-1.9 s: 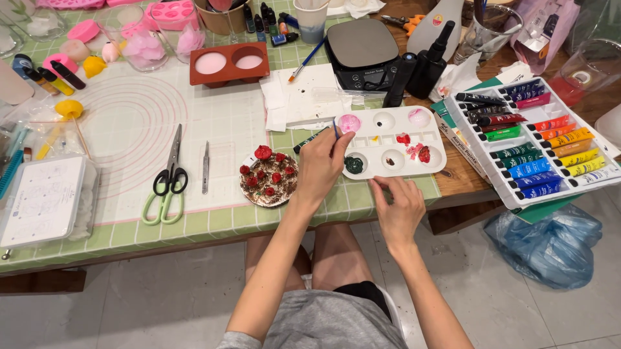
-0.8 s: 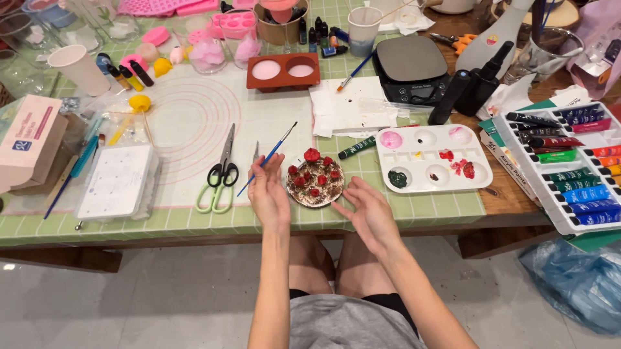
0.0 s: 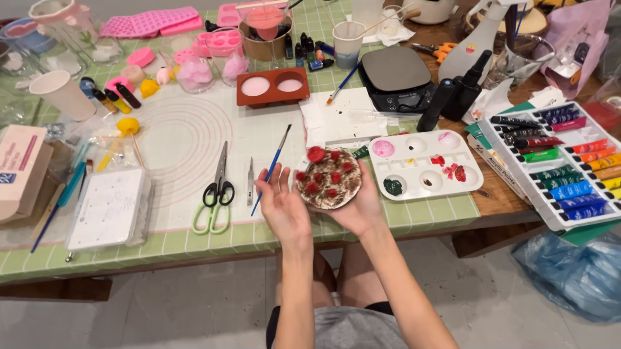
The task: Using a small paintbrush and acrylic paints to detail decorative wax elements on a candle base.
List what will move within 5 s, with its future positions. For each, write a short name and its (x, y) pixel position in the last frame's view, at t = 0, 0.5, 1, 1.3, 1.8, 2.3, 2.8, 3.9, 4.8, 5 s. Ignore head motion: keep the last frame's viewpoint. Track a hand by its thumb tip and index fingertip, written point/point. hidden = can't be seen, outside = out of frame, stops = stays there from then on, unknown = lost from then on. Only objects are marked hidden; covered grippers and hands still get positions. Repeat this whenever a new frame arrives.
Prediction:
thin blue paintbrush: (272, 169) (274, 229) (298, 224) (298, 220) (300, 219) (300, 222) (297, 224) (316, 221) (305, 221) (303, 220)
left hand: (253, 185)/(262, 172) (274, 225)/(282, 222) (303, 214)/(305, 216) (305, 209)/(305, 212) (308, 208)/(307, 212) (311, 209)/(308, 212) (304, 212)/(304, 219) (326, 210)/(323, 214) (311, 213)/(313, 219) (310, 209)/(309, 216)
right hand: (359, 160)/(324, 152) (349, 165)/(313, 160) (351, 164)/(316, 158) stops

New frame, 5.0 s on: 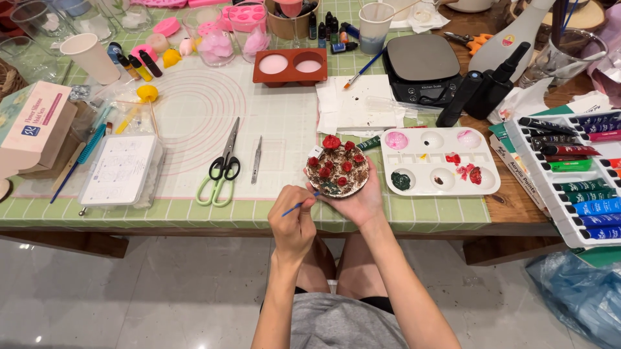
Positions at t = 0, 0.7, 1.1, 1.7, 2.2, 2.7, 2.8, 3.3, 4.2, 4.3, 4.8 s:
thin blue paintbrush: (303, 203) (326, 207) (315, 211) (318, 214) (324, 216) (320, 215) (323, 208) (285, 205) (276, 185) (276, 185) (290, 190)
left hand: (311, 193)/(310, 200) (332, 200)/(332, 204) (318, 204)/(322, 205) (321, 204)/(327, 205) (330, 208)/(333, 211) (329, 202)/(330, 207) (328, 199)/(328, 206) (290, 192)/(293, 199) (278, 175)/(284, 184) (280, 174)/(285, 183) (298, 179)/(300, 187)

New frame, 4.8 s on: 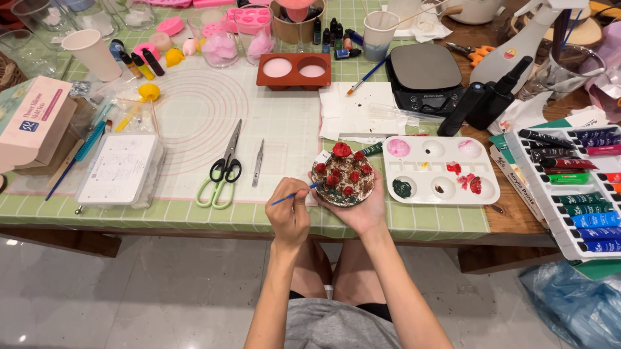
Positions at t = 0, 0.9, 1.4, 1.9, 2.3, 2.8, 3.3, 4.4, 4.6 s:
thin blue paintbrush: (296, 194) (299, 211) (317, 194) (322, 179) (323, 164) (333, 167) (337, 169) (331, 172) (330, 172)
left hand: (304, 183)/(306, 192) (312, 197)/(312, 205) (333, 182)/(329, 189) (334, 170)/(332, 179) (336, 158)/(336, 166) (344, 162)/(344, 169) (349, 166)/(349, 172) (395, 181)/(396, 180) (347, 169)/(349, 173)
right hand: (369, 165)/(330, 155) (369, 166)/(337, 152) (368, 167)/(342, 154) (367, 167)/(343, 155) (368, 167)/(343, 154) (367, 167)/(345, 155) (368, 168)/(347, 159) (363, 177)/(340, 171) (366, 167)/(346, 161)

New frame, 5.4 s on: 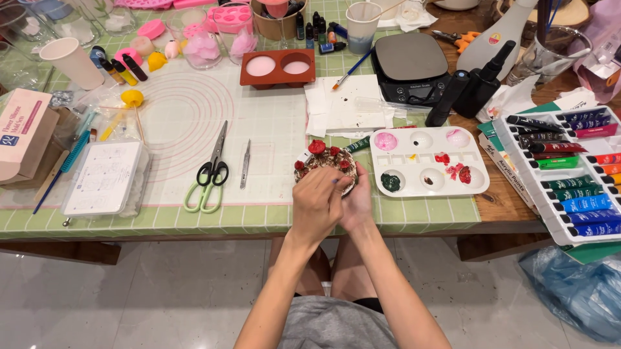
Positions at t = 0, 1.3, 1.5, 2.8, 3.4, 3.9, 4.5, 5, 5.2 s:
thin blue paintbrush: (336, 181) (328, 186) (330, 182) (393, 171) (372, 174) (318, 154) (320, 162) (315, 158) (313, 156)
left hand: (344, 178)/(341, 181) (341, 186)/(336, 191) (341, 183)/(337, 188) (403, 173)/(396, 176) (380, 175)/(381, 176) (328, 155)/(327, 157) (321, 163)/(324, 164) stops
right hand: (358, 164)/(337, 163) (358, 164)/(335, 158) (357, 163)/(335, 159) (359, 162)/(325, 149) (361, 163)/(340, 157) (356, 162)/(331, 149) stops

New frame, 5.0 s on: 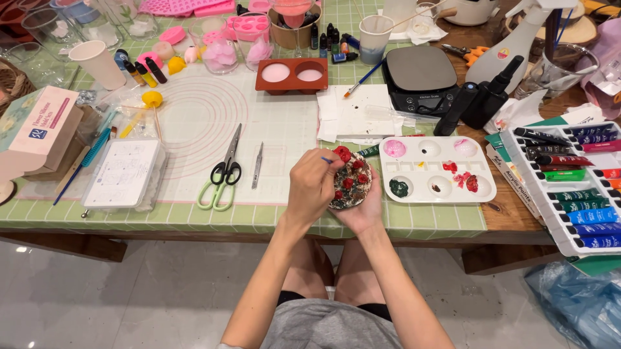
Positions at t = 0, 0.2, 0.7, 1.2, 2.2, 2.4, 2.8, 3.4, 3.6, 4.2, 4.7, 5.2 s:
thin blue paintbrush: (328, 160) (326, 158) (313, 163) (307, 154) (302, 145) (309, 151) (313, 147) (310, 145) (310, 147) (258, 155) (263, 194) (258, 199)
left hand: (333, 162)/(335, 164) (334, 163)/(336, 165) (323, 163)/(325, 166) (314, 153)/(318, 155) (309, 140)/(314, 148) (319, 149)/(319, 154) (326, 152)/(324, 154) (319, 148)/(317, 152) (316, 147)/(315, 150) (262, 151)/(268, 150) (267, 203)/(268, 190) (257, 204)/(266, 196)
right hand: (368, 166)/(341, 152) (367, 166)/(340, 154) (368, 164)/(342, 154) (368, 164)/(339, 150) (371, 163)/(341, 149) (371, 164)/(340, 150) (369, 165)/(340, 151) (368, 164)/(340, 152) (369, 162)/(340, 151) (370, 162)/(341, 151) (370, 161)/(341, 154) (359, 150)/(336, 149)

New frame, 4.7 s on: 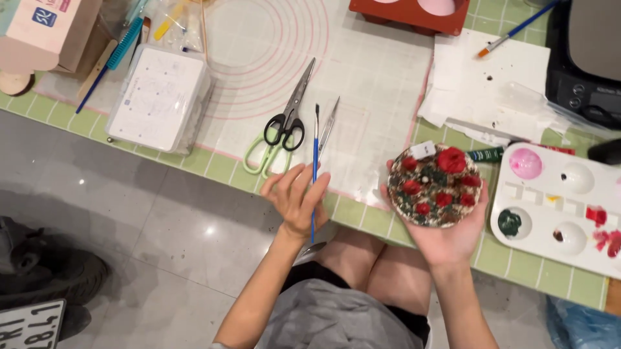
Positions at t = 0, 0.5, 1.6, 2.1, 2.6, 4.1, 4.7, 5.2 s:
thin blue paintbrush: (315, 170) (307, 175) (353, 142) stops
round candle with red wax roses: (435, 186) (442, 197) (446, 140) (441, 131) stops
small white cap: hidden hidden hidden hidden hidden (271, 239) (347, 298) hidden
left hand: (318, 187)/(325, 174) (306, 185)/(320, 179) (323, 174)/(335, 157) (247, 224)/(249, 214) (172, 252)/(165, 245) (237, 244)/(234, 237) (325, 292)/(354, 275) (512, 236)/(520, 224)
right hand: (484, 179)/(438, 147) (477, 163)/(433, 137) (460, 176)/(427, 148) (506, 251)/(481, 200) (302, 237)/(298, 232) (272, 244)/(273, 237) (346, 298)/(341, 289) (539, 264)/(564, 248)

